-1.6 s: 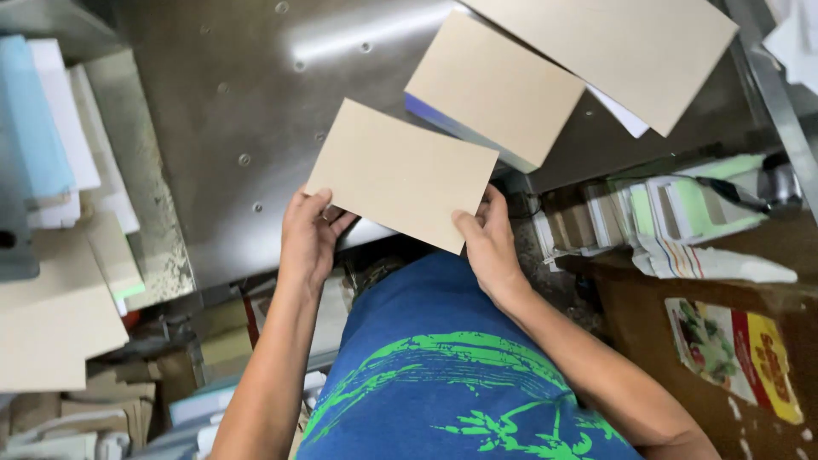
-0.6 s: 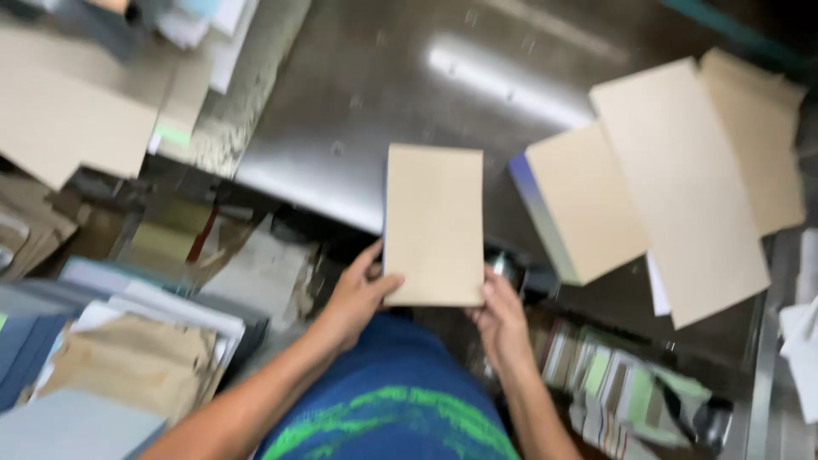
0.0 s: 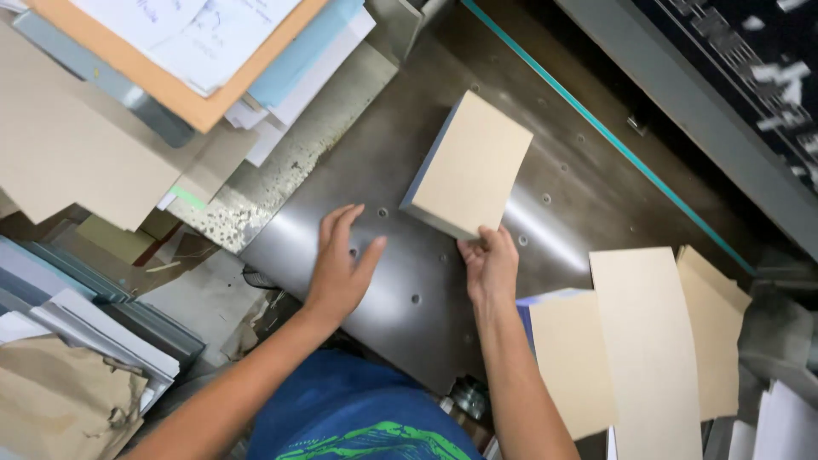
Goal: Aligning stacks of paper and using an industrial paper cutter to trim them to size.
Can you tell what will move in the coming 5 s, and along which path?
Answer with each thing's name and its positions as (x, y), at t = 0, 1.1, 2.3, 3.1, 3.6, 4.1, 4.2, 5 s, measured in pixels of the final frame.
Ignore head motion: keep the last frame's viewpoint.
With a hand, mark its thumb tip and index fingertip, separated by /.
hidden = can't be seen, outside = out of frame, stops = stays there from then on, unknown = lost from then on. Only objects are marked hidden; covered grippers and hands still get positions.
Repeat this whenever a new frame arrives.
tan-topped paper stack: (469, 164) outside outside outside (592, 112) (627, 121) (634, 123) hidden
left hand: (381, 243)/(359, 211) (362, 207)/(361, 201) (370, 196)/(367, 192) (417, 159)/(407, 132) (523, 154)/(528, 107) (559, 148)/(571, 117) (571, 144)/(584, 112) (635, 90)/(635, 78)
right hand: (483, 229)/(481, 215) outside outside (578, 8)/(573, 9) (598, 155)/(587, 158) (611, 182)/(609, 168) (626, 178)/(624, 166) (682, 126)/(679, 123)

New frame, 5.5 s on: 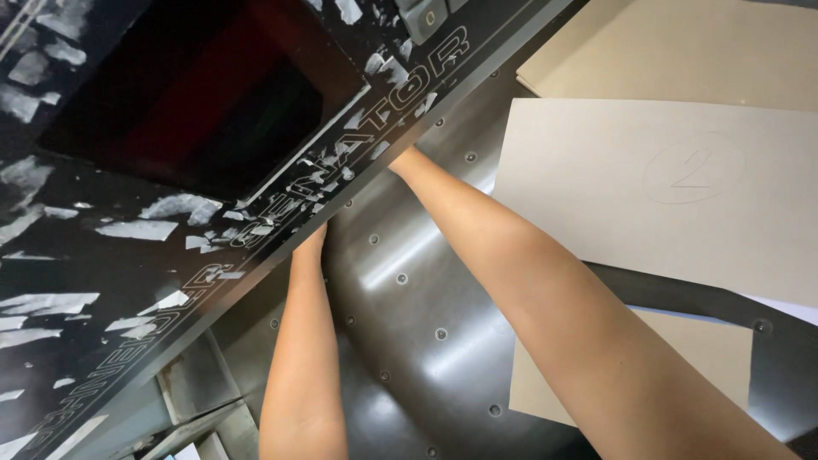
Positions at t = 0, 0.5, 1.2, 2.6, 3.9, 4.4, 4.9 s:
tan-topped paper stack: (652, 364) (652, 364) (652, 364) (652, 364) (454, 436) (283, 356) (200, 306)
left hand: (325, 184)/(316, 174) (323, 185)/(314, 175) (325, 189)/(307, 181) outside outside outside outside
right hand: (358, 126)/(351, 122) (364, 142)/(366, 129) (368, 142)/(370, 131) outside/(689, 428) outside (301, 411)/(307, 399) (192, 347)/(199, 335)

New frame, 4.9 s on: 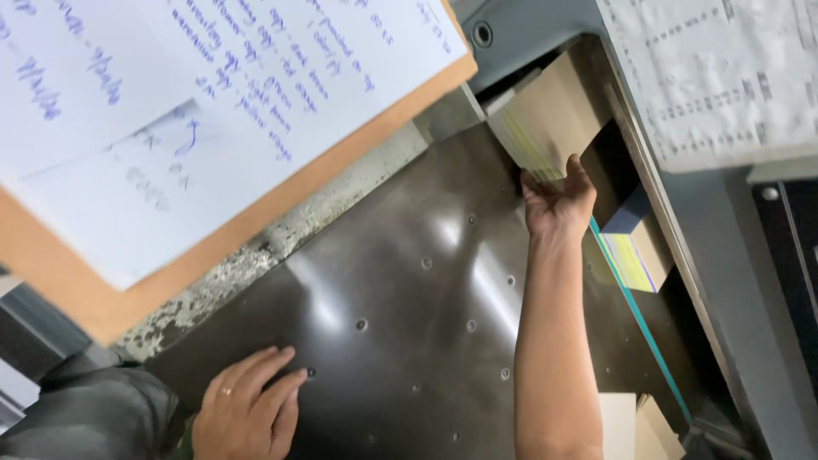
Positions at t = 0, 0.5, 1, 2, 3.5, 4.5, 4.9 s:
tan-topped paper stack: (550, 120) (582, 92) (588, 81) (570, 159) (485, 362) (491, 358) (534, 362)
long beige cardboard sheet: (617, 428) (617, 428) (617, 428) (617, 428) outside outside outside
left hand: (293, 389)/(297, 372) (306, 376)/(309, 361) (316, 359)/(317, 348) (321, 384)/(324, 367) outside/(465, 415) outside/(474, 409) (489, 437)/(530, 403)
right hand: (575, 159)/(566, 153) (604, 101)/(604, 93) (616, 89)/(616, 83) (600, 203)/(591, 198) outside outside outside

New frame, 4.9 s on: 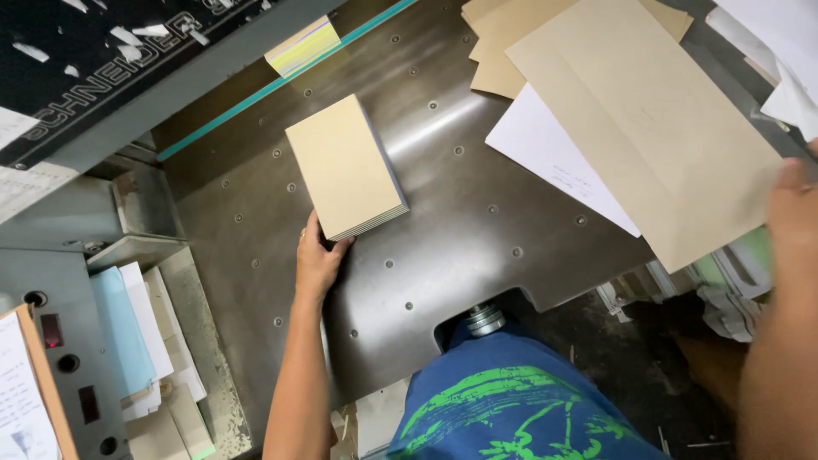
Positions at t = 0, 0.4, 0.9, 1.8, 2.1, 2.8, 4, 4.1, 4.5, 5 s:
tan-topped paper stack: (345, 166) (373, 111) (392, 40) (399, 25) hidden hidden hidden hidden hidden outside
left hand: (348, 237)/(321, 203) (366, 186)/(345, 145) (381, 113)/(365, 71) (302, 58)/(294, 60) (305, 61)/(293, 55) (311, 51)/(302, 46) (364, 48)/(346, 45) (364, 49)/(346, 48) (357, 48)/(340, 50) (483, 45)/(481, 31)
right hand: (781, 173)/(784, 161) (445, 195)/(453, 159) (430, 98)/(433, 73) (423, 17)/(420, 3) outside/(412, 0) outside (413, 0)/outside outside (404, 1)/outside (753, 253)/(775, 250)

